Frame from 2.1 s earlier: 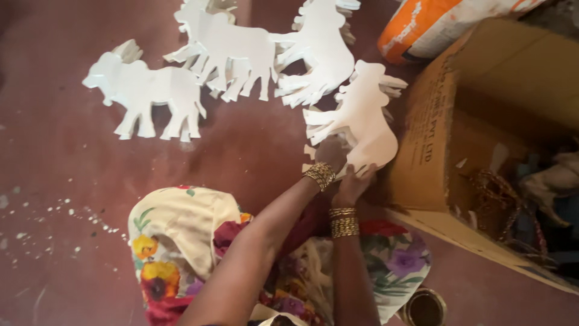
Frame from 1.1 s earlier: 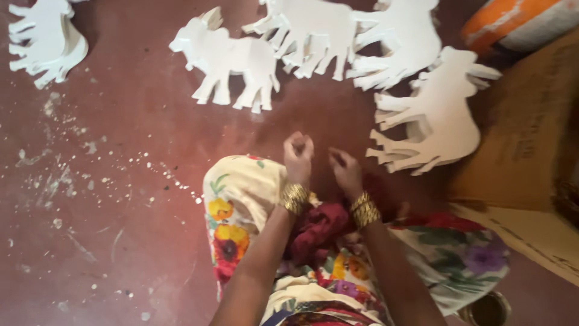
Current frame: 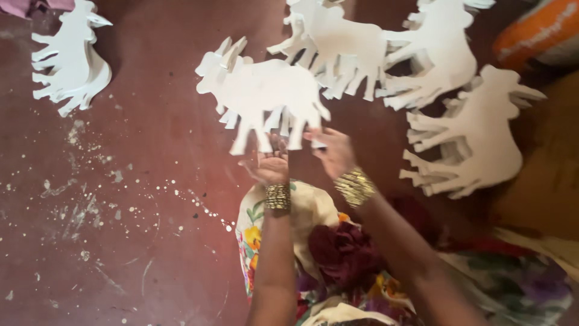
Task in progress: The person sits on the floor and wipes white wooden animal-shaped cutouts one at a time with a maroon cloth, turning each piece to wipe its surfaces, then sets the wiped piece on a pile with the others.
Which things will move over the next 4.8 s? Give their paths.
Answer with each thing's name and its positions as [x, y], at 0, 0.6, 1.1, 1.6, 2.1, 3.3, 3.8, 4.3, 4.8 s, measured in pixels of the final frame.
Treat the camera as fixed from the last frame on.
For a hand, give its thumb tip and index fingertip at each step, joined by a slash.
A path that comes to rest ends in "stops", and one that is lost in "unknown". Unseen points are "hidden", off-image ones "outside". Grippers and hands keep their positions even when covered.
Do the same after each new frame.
white wooden cow cutout: [268, 88] [361, 145] [368, 160] [366, 178] [363, 172] [383, 168] [390, 192] [384, 164] [367, 173]
maroon cloth: [348, 249] [348, 249] [348, 249] [395, 194] [369, 215] [418, 203] [419, 255] [400, 194] [391, 213]
left hand: [235, 158]/[262, 132] [299, 175]/[329, 144] [380, 184]/[374, 165] [382, 178]/[380, 173] [377, 166]/[371, 167] [406, 196]/[397, 154] [423, 218]/[438, 179] [394, 182]/[380, 153] [381, 177]/[375, 152]
right hand: [311, 147]/[303, 133] [454, 176]/[440, 173] [409, 250]/[411, 233] [476, 189]/[476, 173] [414, 148]/[409, 139] [454, 213]/[473, 191] [456, 233]/[461, 226] [394, 203]/[411, 187] [396, 200]/[402, 178]

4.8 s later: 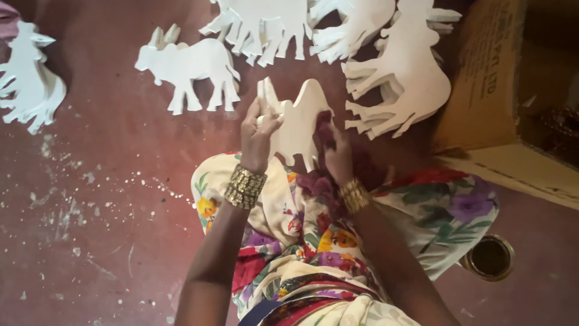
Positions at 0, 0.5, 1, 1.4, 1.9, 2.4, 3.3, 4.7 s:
white wooden cow cutout: [297, 125] [299, 123] [321, 104] [313, 99] [323, 112] [315, 111] [338, 152] [325, 172]
maroon cloth: [327, 158] [360, 155] [359, 180] [349, 181] [332, 197] [335, 184] [348, 171] [337, 142]
left hand: [280, 119]/[274, 98] [267, 129]/[268, 89] [233, 79]/[244, 87] [295, 107]/[323, 113] [290, 125]/[328, 131] [292, 130]/[321, 128] [342, 172]/[342, 130] [308, 133]/[349, 146]
right hand: [326, 145]/[326, 122] [377, 134]/[391, 107] [366, 137]/[368, 123] [306, 191]/[310, 170] [285, 215]/[276, 198] [296, 196]/[296, 175] [363, 161]/[351, 141] [321, 172]/[318, 152]

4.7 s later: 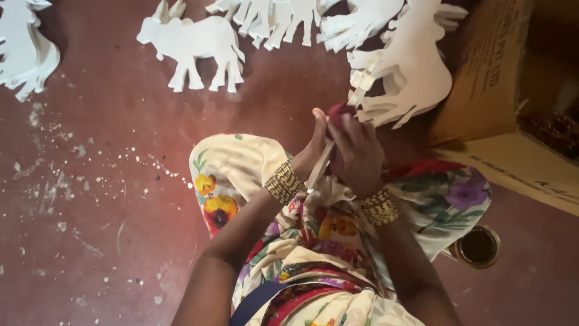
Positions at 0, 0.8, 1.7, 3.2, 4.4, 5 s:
white wooden cow cutout: [329, 149] [313, 120] [275, 65] [426, 51] [416, 49] [416, 49]
maroon cloth: [342, 122] [330, 130] [328, 159] [328, 134] [319, 146] [319, 140]
left hand: [315, 110]/[354, 126] [305, 143]/[318, 128] [258, 89]/[273, 73] [410, 61]/[396, 50] [240, 74]/[216, 69] [241, 65]/[220, 67]
right hand: [327, 146]/[327, 125] [337, 143]/[335, 122] [297, 209]/[292, 210] [429, 100]/[443, 92] [312, 161]/[312, 145] [310, 150]/[311, 141]

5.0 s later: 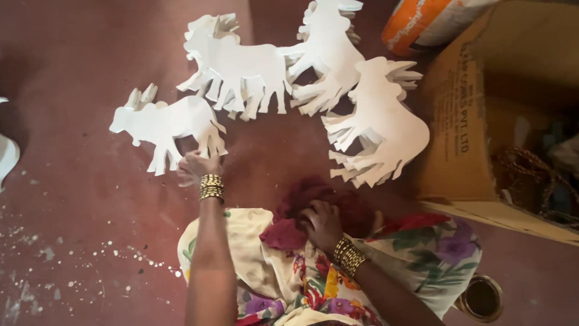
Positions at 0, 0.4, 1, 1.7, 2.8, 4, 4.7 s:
white wooden cow cutout: [170, 123] [175, 127] [154, 118] [319, 154] [250, 165] [299, 179] [297, 179]
maroon cloth: [309, 213] [312, 213] [311, 214] [297, 240] [316, 222] [332, 216] [332, 213]
left hand: [221, 147]/[199, 151] [215, 150]/[199, 148] [163, 153]/[163, 146] [326, 248]/[322, 228] [240, 214]/[205, 166] [270, 199]/[278, 177] [261, 186]/[266, 166]
right hand: [302, 224]/[301, 214] [303, 224]/[303, 215] [304, 223]/[304, 213] [361, 211]/[354, 194] [290, 245]/[285, 218] [280, 219]/[278, 207] [284, 219]/[287, 204]

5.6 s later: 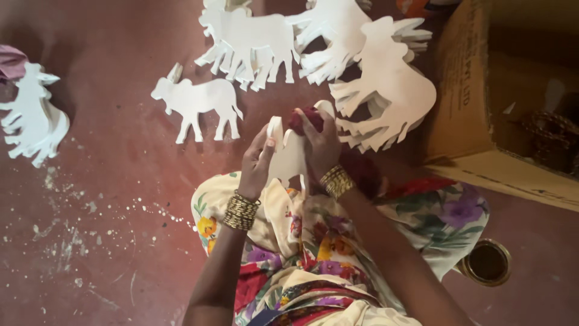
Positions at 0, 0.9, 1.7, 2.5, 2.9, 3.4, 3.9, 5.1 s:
white wooden cow cutout: [293, 149] [301, 160] [307, 145] [330, 151] [334, 146] [332, 151] [301, 144] [283, 131]
maroon cloth: [330, 145] [333, 160] [323, 176] [332, 180] [354, 161] [367, 159] [336, 160] [333, 190]
left hand: [270, 142]/[269, 124] [293, 155]/[293, 133] [272, 134]/[307, 118] [340, 172]/[335, 130] [334, 173]/[330, 132] [317, 174]/[323, 143] [283, 159]/[291, 126] [280, 122]/[307, 124]
right hand: [308, 134]/[302, 113] [324, 131]/[312, 125] [302, 195]/[318, 176] [334, 145]/[325, 127] [367, 120]/[364, 106] [391, 119]/[385, 126] [331, 127]/[327, 117] [305, 179]/[313, 178]

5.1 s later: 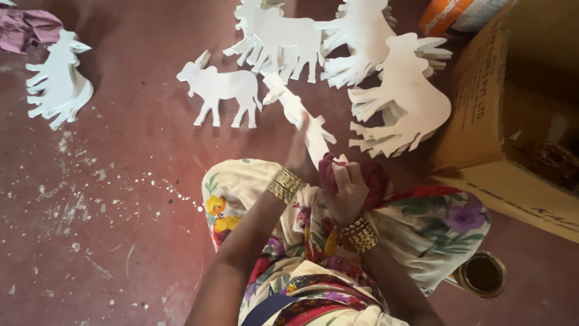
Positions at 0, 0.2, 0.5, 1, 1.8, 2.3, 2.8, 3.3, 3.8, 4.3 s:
white wooden cow cutout: [303, 122] [300, 112] [290, 100] [314, 130] [325, 162] [324, 169] [342, 183] [306, 168] [272, 141] [294, 125]
maroon cloth: [348, 177] [343, 179] [375, 161] [353, 162] [343, 155] [359, 182] [377, 174] [359, 168] [355, 176] [355, 176]
left hand: [302, 113]/[326, 119] [283, 112]/[314, 114] [274, 104]/[313, 114] [305, 135]/[328, 151] [331, 164]/[346, 163] [334, 178]/[341, 174] [352, 206]/[351, 176] [295, 173]/[313, 179] [252, 125]/[287, 133] [274, 105]/[303, 112]
right hand: [323, 164]/[330, 164] [314, 180]/[319, 171] [381, 141]/[387, 123] [345, 154]/[347, 143] [321, 156]/[319, 135] [336, 174]/[331, 170] [363, 121]/[365, 121] [367, 169]/[372, 163] [327, 202]/[322, 190] [335, 158]/[335, 146]

